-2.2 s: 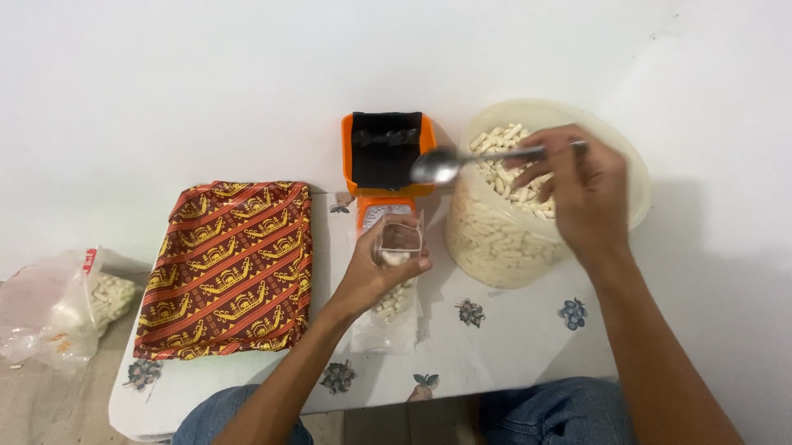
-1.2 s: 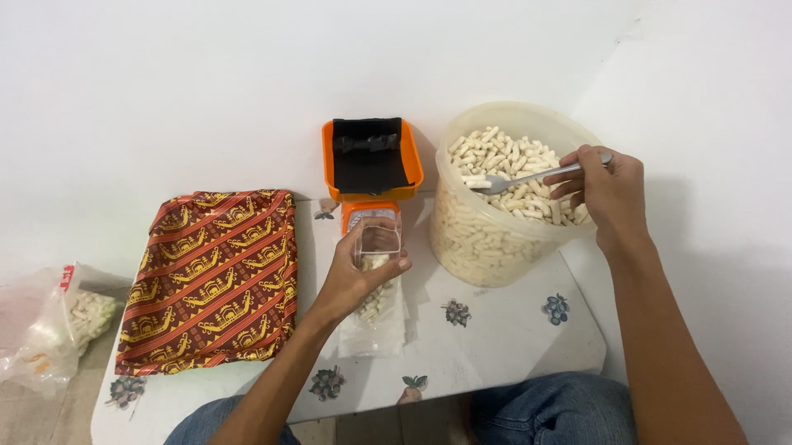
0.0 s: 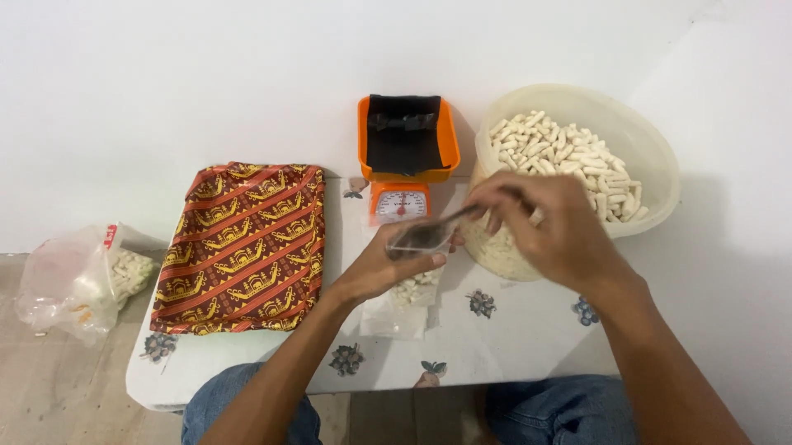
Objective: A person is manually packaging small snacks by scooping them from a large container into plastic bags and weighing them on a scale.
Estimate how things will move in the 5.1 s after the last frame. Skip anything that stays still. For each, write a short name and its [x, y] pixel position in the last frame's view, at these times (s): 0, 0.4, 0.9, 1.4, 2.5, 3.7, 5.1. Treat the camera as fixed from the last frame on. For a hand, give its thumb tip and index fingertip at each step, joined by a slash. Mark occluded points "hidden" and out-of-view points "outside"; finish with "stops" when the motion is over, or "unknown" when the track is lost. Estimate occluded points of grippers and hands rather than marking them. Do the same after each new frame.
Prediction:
metal spoon: [455, 219] [537, 149] [591, 172] [591, 166] [602, 164] [518, 175] [572, 159]
left hand: [445, 260]/[457, 230] [442, 254]/[456, 230] [444, 263]/[442, 219] [437, 254]/[435, 214] [445, 266]/[437, 220] [457, 275]/[450, 232] [449, 265]/[444, 226]
right hand: [486, 197]/[468, 203] [611, 117]/[571, 136] [647, 146]/[611, 162] [652, 145]/[617, 156] [660, 142]/[625, 156] [572, 136]/[542, 159] [632, 126]/[600, 145]

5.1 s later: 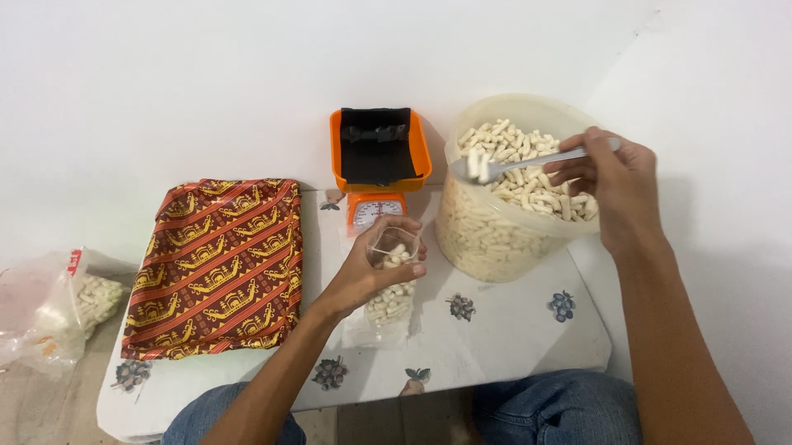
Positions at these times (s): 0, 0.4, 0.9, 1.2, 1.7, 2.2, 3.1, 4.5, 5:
metal spoon: [535, 162] [456, 201] [426, 232] [540, 137] [559, 172] [555, 173] [521, 167] [544, 167] [549, 169]
small clear plastic snack bag: [392, 279] [394, 275] [390, 277] [380, 279] [406, 277] [411, 263] [403, 276] stops
left hand: [425, 270]/[419, 232] [429, 277]/[428, 235] [422, 273]/[422, 236] [412, 265]/[409, 237] [444, 265]/[441, 231] [451, 261]/[444, 219] [439, 269]/[434, 238] [440, 260]/[441, 237] [439, 262]/[441, 228]
right hand: [586, 129]/[559, 148] [489, 173]/[468, 188] [456, 209]/[437, 223] [592, 121]/[563, 132] [605, 150]/[575, 166] [602, 147]/[571, 163] [570, 130]/[548, 152] [591, 142]/[569, 160] [590, 146]/[564, 160]

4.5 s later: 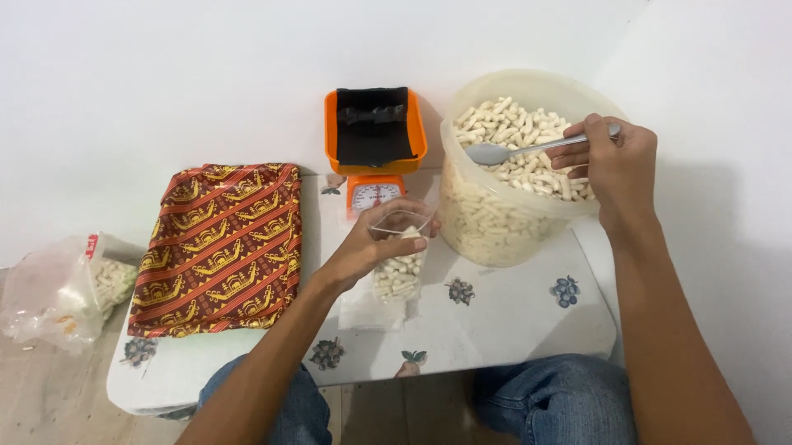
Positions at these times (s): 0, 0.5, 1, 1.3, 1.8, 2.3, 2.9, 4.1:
metal spoon: [540, 147] [546, 149] [543, 149] [552, 139] [460, 166] [426, 200] [540, 154] [552, 138]
left hand: [428, 244]/[429, 220] [426, 245]/[432, 212] [428, 241]/[431, 209] [424, 247]/[426, 212] [429, 249]/[428, 208] [430, 248]/[431, 210] [422, 239]/[423, 202] [423, 239]/[427, 210]
right hand: [589, 119]/[567, 139] [589, 124]/[562, 139] [597, 123]/[567, 139] [608, 112]/[579, 132] [498, 127]/[481, 154] [456, 176]/[438, 189] [581, 126]/[550, 145] [613, 108]/[577, 128]

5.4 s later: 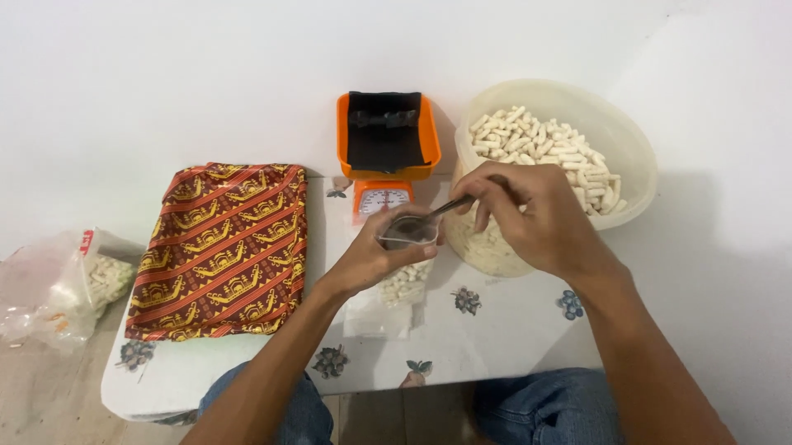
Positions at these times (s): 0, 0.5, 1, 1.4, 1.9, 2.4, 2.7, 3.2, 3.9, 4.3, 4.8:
metal spoon: [445, 208] [548, 160] [562, 166] [570, 156] [504, 167] [551, 166] [559, 166] [563, 164] [511, 179] [463, 199] [457, 207]
left hand: [438, 254]/[439, 220] [437, 247]/[436, 216] [437, 244]/[433, 210] [439, 254]/[436, 217] [445, 262]/[442, 215] [443, 258]/[445, 221] [443, 258]/[444, 223] [442, 258]/[444, 222] [446, 266]/[449, 221] [452, 267]/[457, 228] [447, 263]/[454, 228]
right hand: [476, 183]/[453, 198] [586, 129]/[564, 154] [609, 134]/[571, 158] [635, 132]/[597, 147] [563, 128]/[527, 149] [585, 146]/[558, 162] [602, 142]/[565, 155] [620, 138]/[583, 154] [569, 135]/[538, 157] [504, 169]/[481, 189] [500, 181]/[478, 192]

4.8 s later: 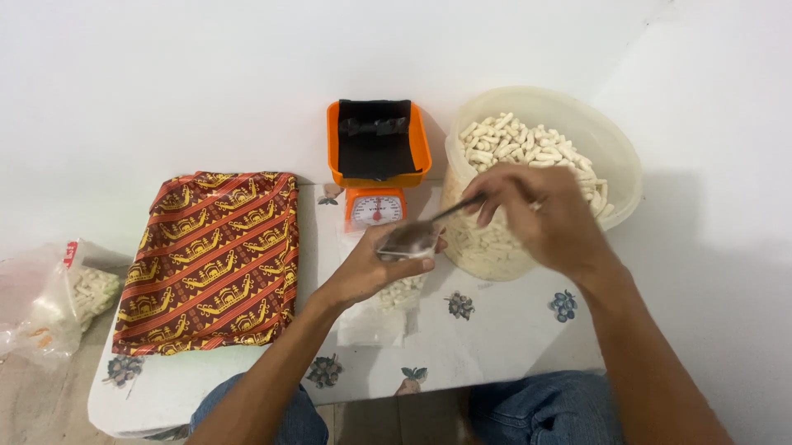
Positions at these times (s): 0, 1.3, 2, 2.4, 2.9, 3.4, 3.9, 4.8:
metal spoon: [449, 213] [542, 169] stops
small clear plastic snack bag: [403, 272] [399, 262] [398, 266] [397, 265] [398, 267] [398, 267] [399, 269] [382, 256]
left hand: [441, 269]/[447, 234] [426, 228]/[422, 197] [420, 228]/[422, 210] [422, 230]/[425, 209] [422, 229]/[425, 209] [424, 233]/[426, 209] [424, 236]/[427, 211] [412, 218]/[411, 194]
right hand: [491, 187]/[469, 198] [587, 143]/[550, 162] [580, 141]/[548, 159] [579, 140]/[547, 159] [579, 139]/[547, 158] [579, 139]/[546, 159] [579, 142]/[546, 159] [585, 137]/[550, 160]

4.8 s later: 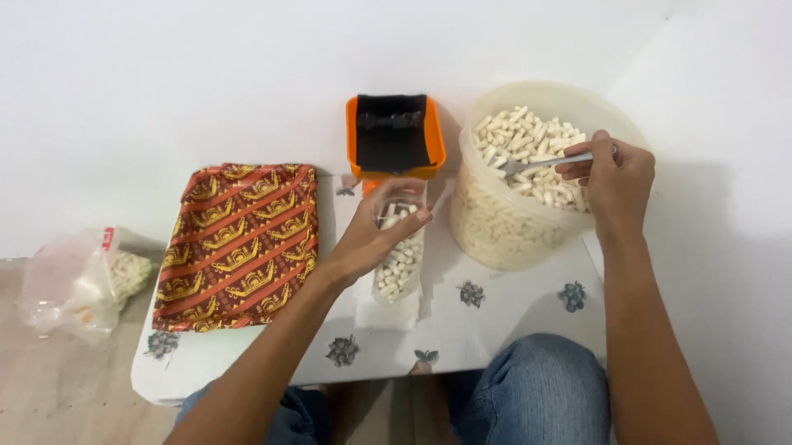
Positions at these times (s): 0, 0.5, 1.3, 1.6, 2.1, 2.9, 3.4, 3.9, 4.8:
metal spoon: [554, 162] [553, 165] [553, 165] [564, 158] [569, 158] [543, 168] [471, 197] [464, 207] [560, 168]
small clear plastic snack bag: [398, 247] [388, 246] [399, 250] [399, 244] [405, 239] [417, 252] [415, 251] [413, 246] [407, 247]
left hand: [427, 213]/[427, 189] [417, 215]/[419, 191] [432, 219]/[436, 192] [433, 229]/[431, 187] [441, 229]/[435, 189] [452, 252]/[452, 217] [450, 249]/[453, 209] [443, 246]/[446, 212] [434, 243]/[432, 203]
right hand: [599, 134]/[563, 156] [594, 138]/[561, 157] [595, 137]/[560, 158] [613, 130]/[576, 151] [627, 129]/[586, 149] [603, 129]/[568, 152] [522, 177]/[495, 186] [506, 189]/[481, 201] [607, 142]/[578, 164]

